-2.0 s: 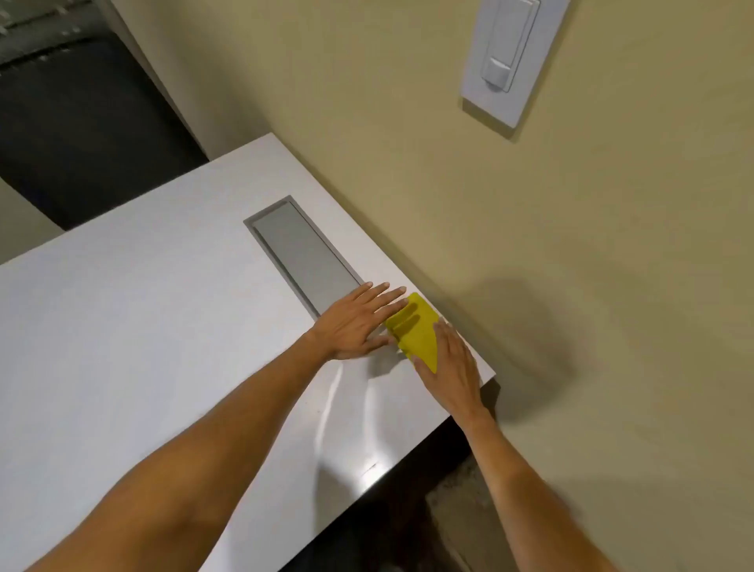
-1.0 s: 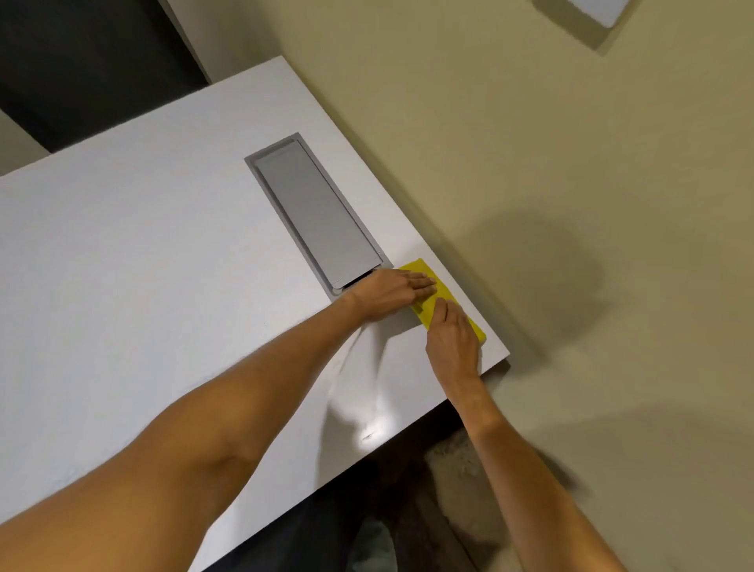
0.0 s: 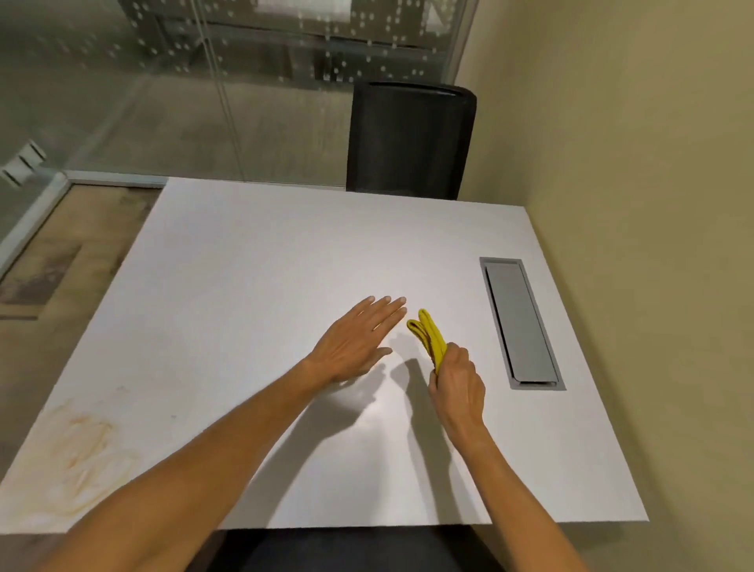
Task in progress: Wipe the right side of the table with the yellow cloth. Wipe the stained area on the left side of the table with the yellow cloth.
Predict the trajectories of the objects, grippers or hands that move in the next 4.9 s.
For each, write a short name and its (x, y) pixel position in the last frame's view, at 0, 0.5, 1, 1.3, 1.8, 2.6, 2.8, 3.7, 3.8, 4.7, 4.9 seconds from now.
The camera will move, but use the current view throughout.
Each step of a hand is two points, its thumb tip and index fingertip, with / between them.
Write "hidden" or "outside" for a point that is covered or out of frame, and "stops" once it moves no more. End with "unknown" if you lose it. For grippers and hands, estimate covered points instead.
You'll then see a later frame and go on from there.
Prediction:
yellow cloth: (434, 346) (337, 350) (254, 404) (231, 416) (214, 434) (206, 442) (195, 449) (180, 460) (176, 460) (111, 457) (67, 467)
left hand: (389, 349)/(399, 308) (155, 425)/(150, 385) (32, 447)/(18, 412) (43, 437)/(26, 400) (53, 420)/(35, 380) (40, 404)/(36, 367) (36, 407)/(33, 369) (24, 412)/(27, 373) (26, 412)/(27, 372) (6, 411)/(5, 372) outside
right hand: (440, 379)/(445, 369) (338, 372)/(343, 370) (261, 418)/(264, 422) (232, 443)/(237, 432) (194, 471)/(223, 439) (193, 455)/(216, 425) (179, 459)/(207, 433) (161, 448)/(194, 421) (157, 447)/(190, 420) (83, 446)/(118, 417) (28, 475)/(52, 439)

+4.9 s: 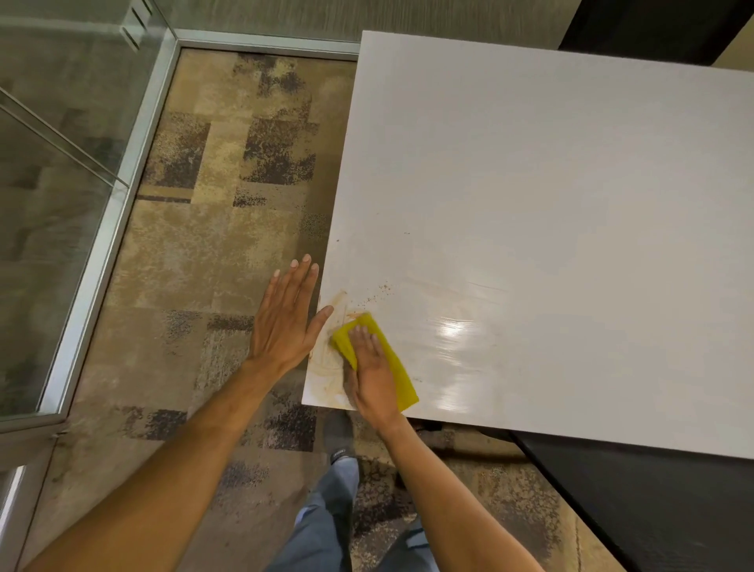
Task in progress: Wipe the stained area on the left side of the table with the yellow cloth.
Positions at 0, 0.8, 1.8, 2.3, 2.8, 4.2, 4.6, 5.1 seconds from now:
yellow cloth: (373, 360) (420, 337) (358, 303) (344, 340) (348, 370) (396, 268) (355, 319) (429, 381)
left hand: (327, 305)/(308, 266) (309, 302)/(288, 266) (295, 300)/(274, 265) (296, 299)/(275, 264) (291, 303)/(268, 270) (284, 316)/(259, 286) (267, 326)/(243, 296) (292, 323)/(270, 290)
right hand: (347, 363)/(352, 333) (416, 333)/(430, 299) (340, 309)/(328, 286) (330, 354)/(308, 337) (337, 390)/(312, 378) (387, 265)/(375, 258) (345, 328)/(332, 319) (418, 384)/(402, 373)

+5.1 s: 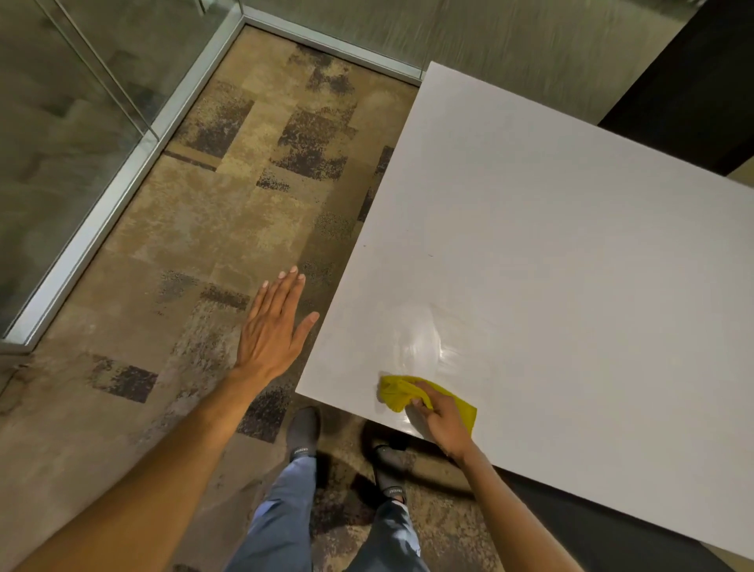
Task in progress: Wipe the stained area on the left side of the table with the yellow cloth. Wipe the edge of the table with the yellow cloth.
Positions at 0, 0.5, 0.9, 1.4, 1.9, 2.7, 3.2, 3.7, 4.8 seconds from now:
yellow cloth: (424, 399) (501, 378) (488, 344) (404, 334) (323, 382) (329, 256) (327, 278) (314, 313) (304, 386)
left hand: (313, 313)/(297, 277) (308, 317)/(294, 282) (306, 314)/(292, 278) (314, 310)/(301, 274) (302, 304)/(288, 270) (251, 325)/(244, 305) (238, 328)/(236, 310) (231, 327)/(229, 309) (229, 368)/(228, 348)
right hand: (412, 399)/(400, 385) (502, 381)/(496, 374) (475, 345)/(486, 326) (390, 329)/(397, 312) (304, 381)/(302, 367) (318, 260)/(316, 256) (308, 284)/(317, 283) (294, 328)/(302, 328) (288, 414)/(285, 405)

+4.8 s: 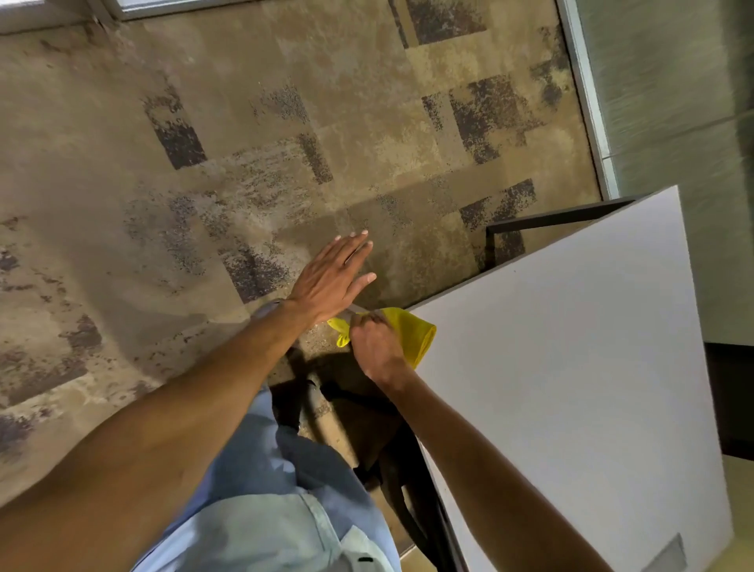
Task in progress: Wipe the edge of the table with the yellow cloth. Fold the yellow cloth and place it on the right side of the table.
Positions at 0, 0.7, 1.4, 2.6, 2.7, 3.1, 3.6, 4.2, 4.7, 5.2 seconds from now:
yellow cloth: (391, 331) (398, 363) (415, 417) (490, 499) (498, 500) (548, 505) (632, 517) outside outside outside
left hand: (373, 272)/(365, 245) (336, 314)/(328, 279) (317, 367)/(307, 326) (415, 411)/(401, 390) (440, 420)/(412, 430) (534, 432)/(487, 434) (655, 504)/(600, 488) outside outside outside
right hand: (361, 340)/(361, 329) (367, 405)/(374, 387) (388, 455)/(397, 445) (491, 484)/(478, 486) (508, 483)/(492, 478) (583, 495)/(564, 473) (613, 537)/(656, 518) outside outside outside

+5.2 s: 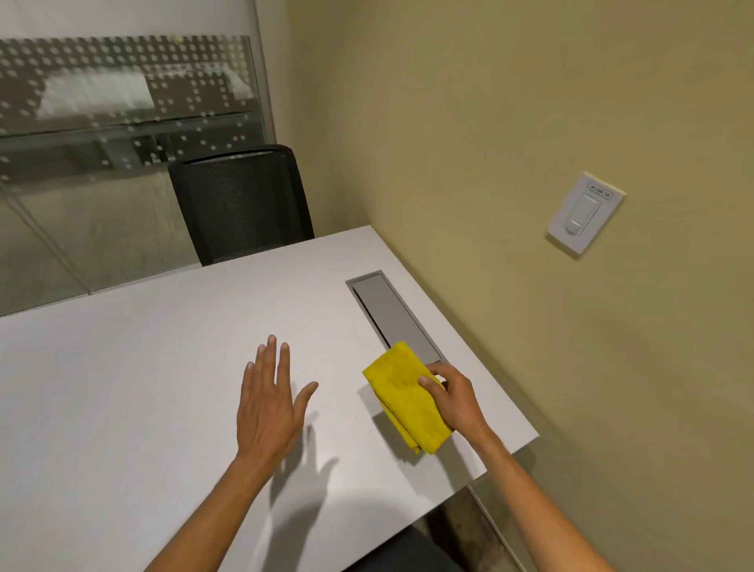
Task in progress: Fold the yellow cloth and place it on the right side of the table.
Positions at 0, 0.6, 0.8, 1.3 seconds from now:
yellow cloth: (408, 397) (468, 383) (472, 383) (475, 396)
left hand: (311, 381)/(281, 347) (450, 362)/(427, 335) (462, 361)/(440, 340) (462, 373)/(441, 350)
right hand: (421, 378)/(420, 374) (480, 370)/(479, 367) (483, 371)/(482, 368) (488, 388)/(497, 378)

